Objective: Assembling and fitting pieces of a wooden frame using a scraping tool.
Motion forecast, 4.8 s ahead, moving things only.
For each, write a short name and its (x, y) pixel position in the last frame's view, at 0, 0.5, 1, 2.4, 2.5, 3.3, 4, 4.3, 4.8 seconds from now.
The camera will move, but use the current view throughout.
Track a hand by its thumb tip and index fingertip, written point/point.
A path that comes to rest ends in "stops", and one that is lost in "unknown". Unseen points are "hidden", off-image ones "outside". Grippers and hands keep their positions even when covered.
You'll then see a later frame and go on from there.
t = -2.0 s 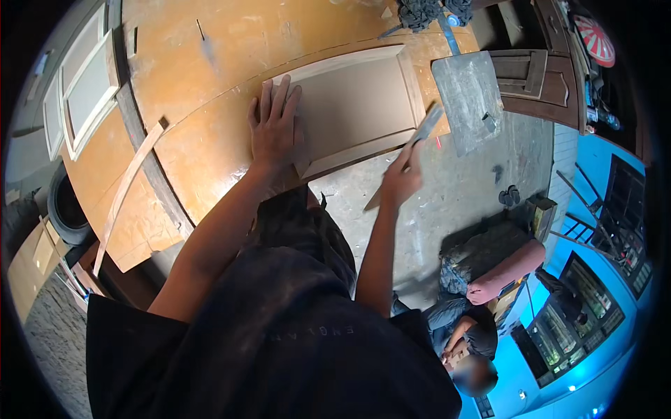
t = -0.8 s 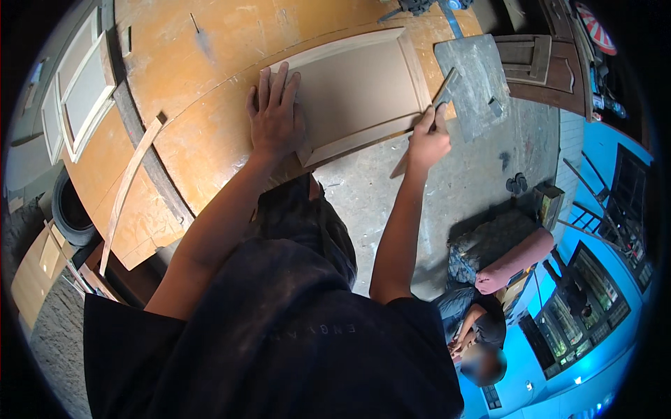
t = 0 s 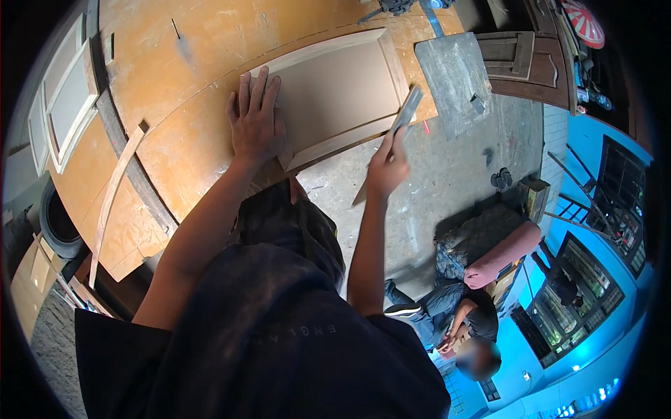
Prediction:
wooden framed panel: (330, 95) (329, 94) hidden (335, 90) (332, 88) (336, 91) (291, 73) (291, 82) (288, 85)
long flat scraping tool: (391, 141) (397, 128) (408, 118) (401, 127) (393, 131) (383, 211) (363, 162) (347, 168) (332, 151)
right hand: (389, 135)/(400, 127) (395, 118)/(406, 113) (406, 112)/(417, 106) (400, 121)/(412, 116) (390, 127)/(403, 121) (383, 207)/(392, 199) (362, 177)/(374, 163) (341, 180)/(349, 163) (326, 168)/(333, 149)

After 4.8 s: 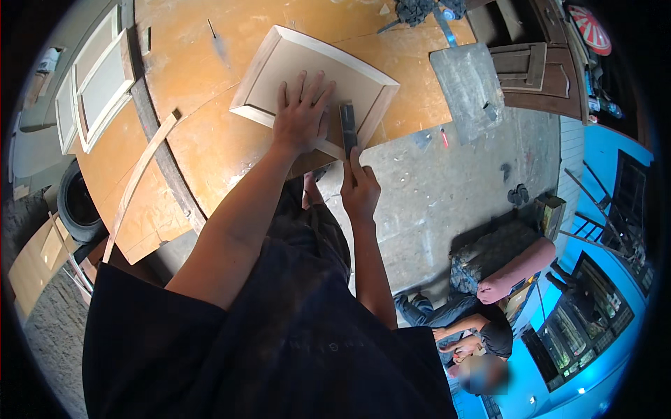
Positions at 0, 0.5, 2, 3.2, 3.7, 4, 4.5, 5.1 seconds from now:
long flat scraping tool: (352, 153) (351, 155) (352, 153) (359, 185) (359, 169) (360, 191) (362, 197) (360, 185)
right hand: (346, 169)/(353, 151) (344, 174)/(352, 156) (347, 171)/(354, 155) (353, 190)/(360, 174) (354, 182)/(360, 165) (354, 193)/(360, 177) (355, 203)/(362, 186) (353, 191)/(359, 175)

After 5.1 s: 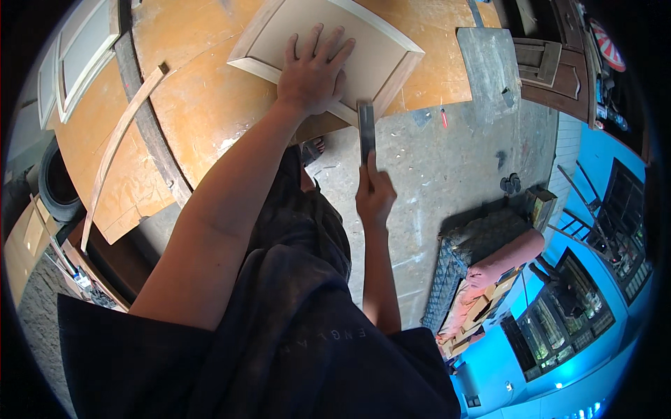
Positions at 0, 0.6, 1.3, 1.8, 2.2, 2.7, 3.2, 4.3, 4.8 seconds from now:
long flat scraping tool: (369, 157) (368, 111) (367, 170) (368, 169) (365, 148) (364, 139) (366, 145) (362, 170) (365, 170)
right hand: (360, 163)/(369, 146) (359, 129)/(368, 112) (358, 174)/(368, 157) (360, 170)/(369, 154) (360, 165)/(368, 147) (357, 157)/(367, 139) (361, 160)/(369, 140) (354, 175)/(363, 156) (355, 173)/(366, 155)

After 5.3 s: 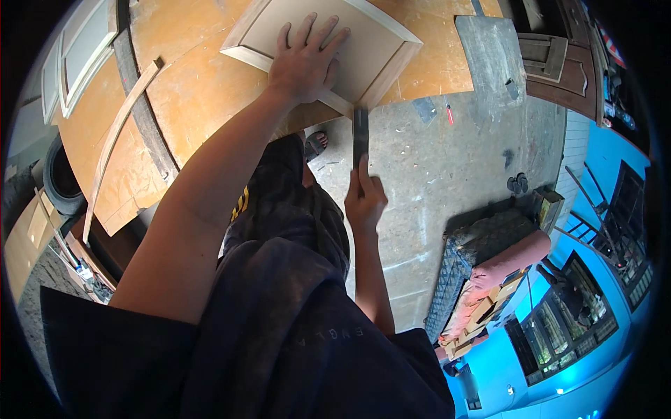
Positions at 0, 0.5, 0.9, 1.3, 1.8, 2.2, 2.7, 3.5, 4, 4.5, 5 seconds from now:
wooden framed panel: (320, 42) (321, 41) (321, 41) (320, 41) (322, 39) (321, 37) (320, 35) (327, 51) (337, 54) (351, 59) (325, 68)
long flat scraping tool: (361, 162) (361, 159) (362, 174) (357, 159) (385, 124) (400, 194) (382, 198) (381, 203) (374, 208) (369, 213) (370, 204)
left hand: (333, 59)/(349, 32) (333, 58)/(347, 31) (331, 58)/(345, 30) (332, 58)/(345, 30) (334, 56)/(345, 27) (333, 56)/(342, 30) (322, 100)/(337, 84) (285, 144)/(297, 110) (310, 149)/(322, 118) (390, 128)/(396, 109) (390, 80)/(388, 56)
right hand: (353, 166)/(363, 148) (352, 163)/(362, 147) (354, 174)/(363, 157) (350, 167)/(360, 150) (381, 130)/(393, 116) (398, 192)/(413, 183) (381, 198)/(395, 190) (374, 207)/(387, 199) (369, 216)/(382, 207) (364, 218)/(376, 211) (364, 210)/(376, 203)

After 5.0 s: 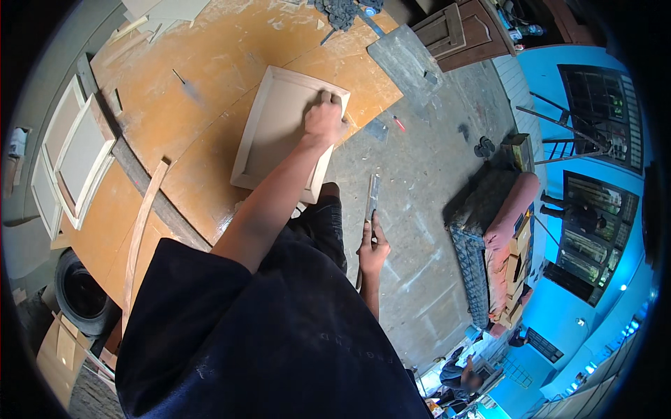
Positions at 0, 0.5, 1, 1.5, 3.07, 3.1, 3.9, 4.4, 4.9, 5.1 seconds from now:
wooden framed panel: (290, 131) (296, 128) (292, 123) (294, 105) (294, 94) (294, 95) (295, 94) stops
long flat scraping tool: (369, 219) (345, 223) (333, 217) (335, 209) (339, 203) (338, 197) (352, 206) (364, 214) (358, 219) (357, 219)
left hand: (341, 120)/(331, 102) (308, 154)/(303, 135) (298, 157)/(296, 134) (302, 137)/(302, 113) (304, 122)/(304, 96) (304, 121)/(305, 96) (305, 118)/(304, 94) (307, 133)/(307, 115) (315, 159)/(323, 143) (315, 160)/(324, 145)
right hand: (366, 225)/(373, 216) (345, 232)/(351, 218) (333, 220)/(332, 229) (334, 212)/(330, 231) (336, 197)/(335, 213) (335, 194)/(335, 210) (350, 209)/(347, 230) (362, 221)/(356, 239) (357, 226)/(351, 243) (355, 226)/(351, 243)

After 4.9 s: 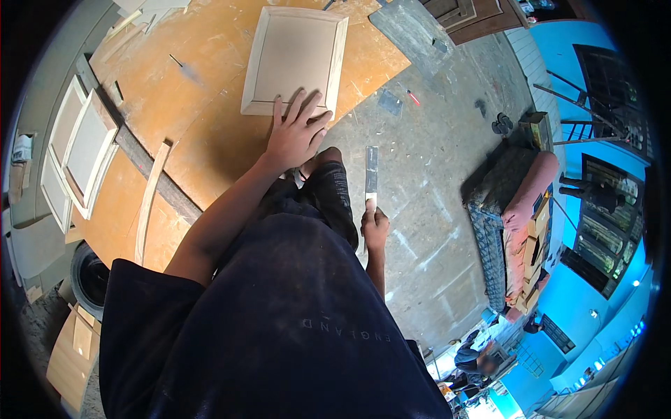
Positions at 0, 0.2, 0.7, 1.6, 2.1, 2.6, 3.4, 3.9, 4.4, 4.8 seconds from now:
long flat scraping tool: (371, 194) (369, 194) (370, 194) (372, 190) (368, 188) (365, 186) (345, 162) stops
left hand: (322, 132)/(329, 115) (321, 133)/(330, 117) (310, 125)/(317, 103) (248, 110)/(267, 93) (305, 128)/(309, 110) (296, 138)/(301, 112) (300, 142)/(307, 118) (301, 142)/(308, 118) (306, 143)/(316, 122) (306, 140)/(316, 122)
right hand: (369, 201)/(364, 219) (368, 201)/(364, 219) (369, 202)/(365, 220) (370, 197)/(369, 214) (367, 195)/(367, 213) (363, 193)/(364, 211) (343, 174)/(343, 188) (342, 173)/(343, 188) (343, 172)/(341, 193) (344, 172)/(341, 194)

